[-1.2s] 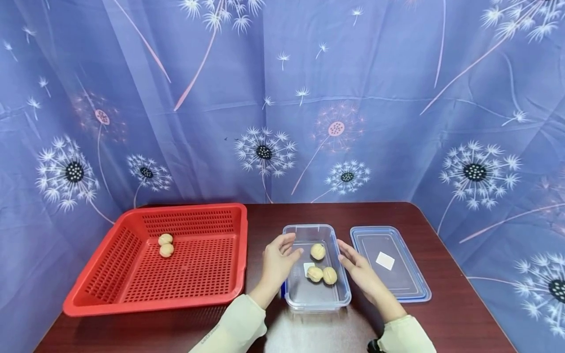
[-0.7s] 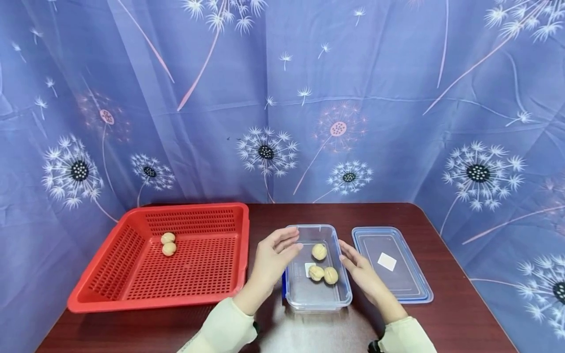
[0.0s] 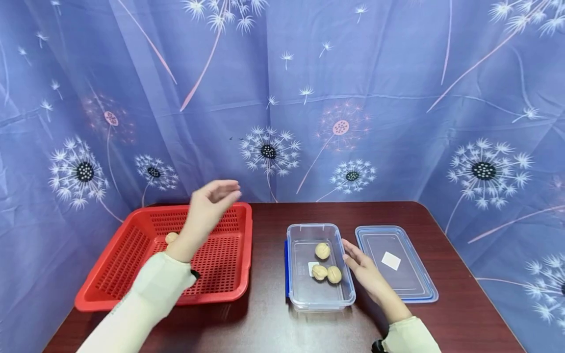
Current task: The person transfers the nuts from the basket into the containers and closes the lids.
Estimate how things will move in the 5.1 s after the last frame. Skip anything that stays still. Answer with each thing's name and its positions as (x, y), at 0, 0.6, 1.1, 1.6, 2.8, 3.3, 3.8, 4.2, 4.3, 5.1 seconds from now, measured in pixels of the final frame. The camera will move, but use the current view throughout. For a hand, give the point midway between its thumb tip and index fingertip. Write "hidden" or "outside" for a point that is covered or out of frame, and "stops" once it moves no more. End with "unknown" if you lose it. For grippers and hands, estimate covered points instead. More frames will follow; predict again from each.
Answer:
walnut: (173, 248) (173, 248) (173, 248) (173, 248) (174, 246) (176, 240) (188, 226) (196, 218) (198, 216) (227, 212)
left hand: (242, 189) (186, 193) (172, 229) (169, 244) (175, 251) (178, 244) (190, 227) (198, 219) (200, 218) (230, 216)

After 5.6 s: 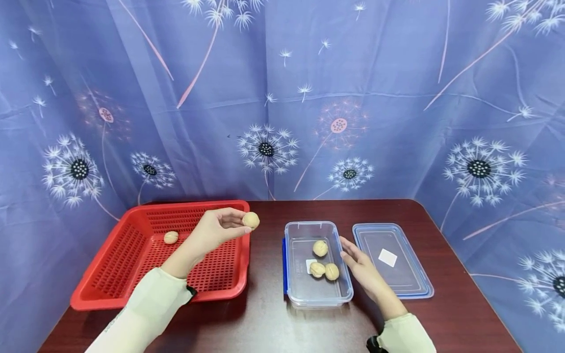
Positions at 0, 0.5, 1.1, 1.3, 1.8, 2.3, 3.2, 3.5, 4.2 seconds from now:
walnut: (251, 221) (286, 244) (321, 269) (325, 271) (328, 285) stops
left hand: (252, 224) (289, 249) (324, 275) (327, 277) (332, 282) (323, 268) (270, 217) (240, 199) (194, 189)

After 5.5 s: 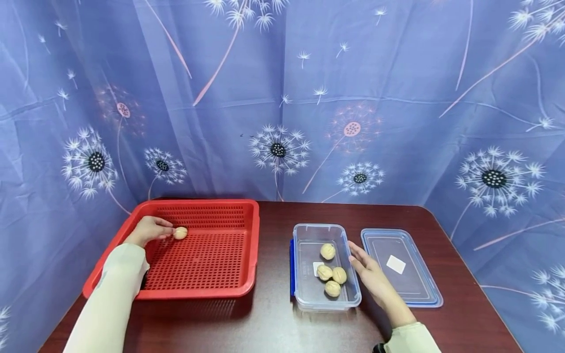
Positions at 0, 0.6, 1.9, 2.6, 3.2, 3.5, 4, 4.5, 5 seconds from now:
walnut: (180, 232) (180, 234) (186, 230) (193, 220) (207, 212) (220, 210) (244, 206) (272, 208) (303, 208)
left hand: (174, 230) (179, 235) (186, 233) (195, 221) (208, 214) (221, 211) (247, 208) (274, 209) (304, 211)

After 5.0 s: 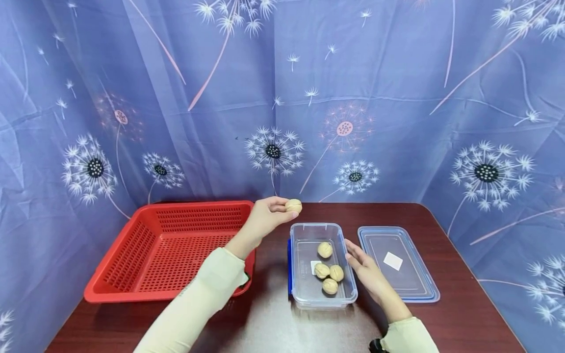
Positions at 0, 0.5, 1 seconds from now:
walnut: (294, 206) (315, 232) (325, 249)
left hand: (298, 210) (318, 234) (328, 250)

